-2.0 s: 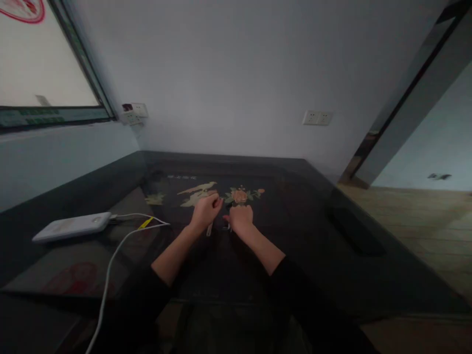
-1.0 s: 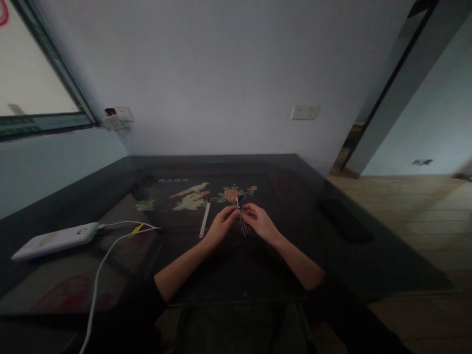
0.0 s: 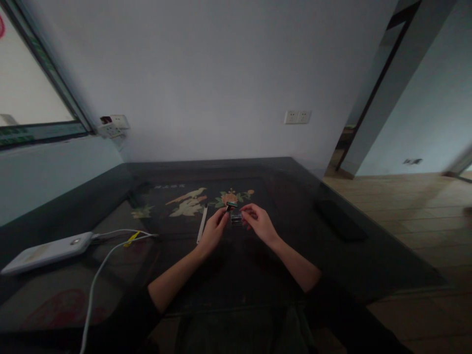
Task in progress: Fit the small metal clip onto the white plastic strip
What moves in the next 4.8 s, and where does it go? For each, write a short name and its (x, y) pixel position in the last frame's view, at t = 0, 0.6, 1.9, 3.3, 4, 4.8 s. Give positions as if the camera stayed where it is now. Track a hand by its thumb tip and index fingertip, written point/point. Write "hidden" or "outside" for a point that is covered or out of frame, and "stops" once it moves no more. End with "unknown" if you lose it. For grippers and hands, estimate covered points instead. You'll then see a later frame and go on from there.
black and silver razor handle: (226, 212) (228, 215) (228, 216) (218, 214) (219, 217) (220, 221)
left hand: (229, 213)/(233, 210) (232, 219)/(233, 205) (229, 218)/(235, 205) (220, 209)/(218, 209) (220, 214)/(222, 208) (223, 220)/(226, 218)

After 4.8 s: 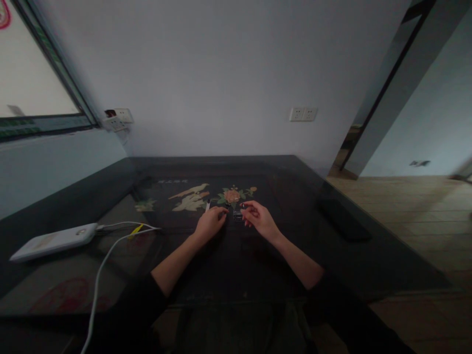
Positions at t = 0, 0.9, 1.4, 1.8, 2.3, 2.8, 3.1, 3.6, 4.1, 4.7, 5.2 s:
small metal clip-like razor cartridge: (243, 206) (242, 207) (240, 211) (240, 214) (239, 213) (239, 214) (239, 214) (238, 215) (225, 205) (205, 192) (201, 190)
white plastic strip: (206, 211) (206, 211) (206, 211) (206, 211) (206, 211) (206, 211) (206, 211) (206, 211) (206, 211) (206, 211) (202, 221)
left hand: (225, 216)/(229, 214) (228, 217)/(232, 215) (229, 212)/(233, 211) (238, 214)/(238, 219) (238, 214)/(236, 220) (238, 214)/(236, 219) (238, 214)/(235, 221) (238, 213)/(233, 221) (227, 202)/(221, 212) (207, 188)/(204, 199) (202, 187)/(200, 197)
right hand: (241, 211)/(242, 207) (240, 213)/(241, 208) (237, 219)/(239, 207) (237, 222)/(237, 209) (238, 222)/(237, 209) (237, 222)/(237, 210) (236, 223)/(236, 211) (235, 224)/(235, 212) (236, 219)/(236, 215) (217, 220)/(217, 221) (201, 218)/(209, 215)

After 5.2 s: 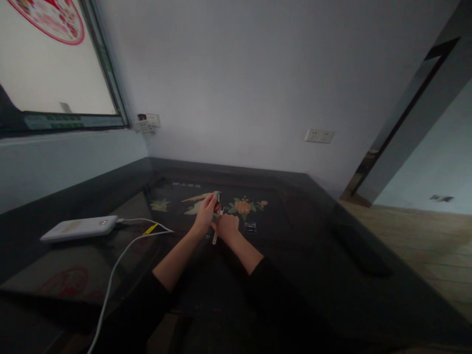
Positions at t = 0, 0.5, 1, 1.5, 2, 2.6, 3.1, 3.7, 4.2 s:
small metal clip-like razor cartridge: (218, 198) (221, 200) (250, 208) (240, 205) stops
white plastic strip: (217, 228) (236, 211) (259, 208) (253, 214) (252, 213) stops
left hand: (220, 194)/(216, 203) (223, 197)/(217, 205) (251, 207)/(247, 214) (240, 206)/(238, 212) (237, 204)/(236, 211) (234, 205)/(234, 209) (235, 204)/(235, 209) (236, 205)/(236, 210) (238, 207)/(238, 212)
right hand: (212, 225)/(219, 223) (234, 205)/(235, 218) (264, 216)/(260, 221) (255, 226)/(252, 213) (256, 226)/(252, 213) (252, 229)/(247, 216) stops

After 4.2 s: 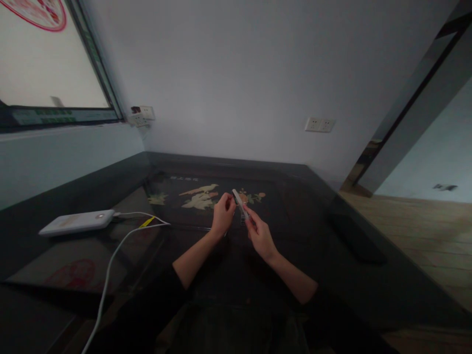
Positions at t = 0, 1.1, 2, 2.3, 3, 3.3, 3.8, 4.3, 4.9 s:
small metal clip-like razor cartridge: (233, 199) (229, 198) (247, 206) (249, 211) (253, 209) (253, 209) (251, 207) (251, 214) (249, 215)
white plastic strip: (243, 206) (241, 208) (261, 198) (257, 200) (263, 199) (262, 198) (258, 199) stops
left hand: (234, 199)/(234, 204) (229, 196)/(229, 201) (248, 205)/(243, 211) (250, 209)/(245, 215) (255, 212)/(255, 205) (256, 215)/(256, 203) (254, 214)/(253, 200) (258, 222)/(259, 206) (256, 222)/(259, 207)
right hand: (245, 220)/(242, 206) (245, 222)/(240, 208) (253, 213)/(256, 200) (249, 218)/(252, 207) (254, 213)/(256, 207) (253, 213)/(255, 205) (254, 214)/(253, 204) (256, 211)/(256, 214) (255, 211)/(255, 215)

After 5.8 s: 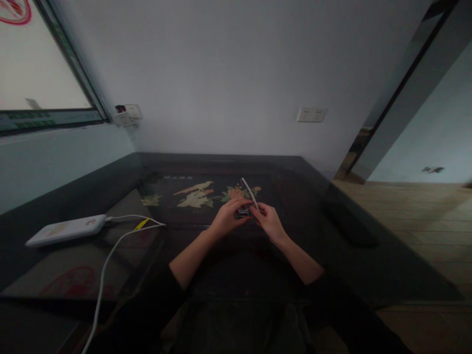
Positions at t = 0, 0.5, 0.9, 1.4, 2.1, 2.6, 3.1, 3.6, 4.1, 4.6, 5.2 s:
small metal clip-like razor cartridge: (243, 210) (236, 193) stops
white plastic strip: (251, 196) (250, 191) (244, 196) (244, 197) (244, 198) (245, 198) (241, 200) (245, 198) (243, 200) (242, 200) (245, 197)
left hand: (250, 217)/(253, 204) (235, 197)/(238, 189) (230, 192)/(233, 186) stops
right hand: (249, 207)/(248, 211) (253, 203)/(249, 201) (248, 207)/(243, 205) (248, 208)/(244, 205) (247, 209)/(245, 203) (248, 209)/(245, 204) (246, 213)/(241, 206) (249, 211)/(247, 196) (247, 212)/(243, 199) (245, 214)/(242, 201) (249, 211)/(246, 197)

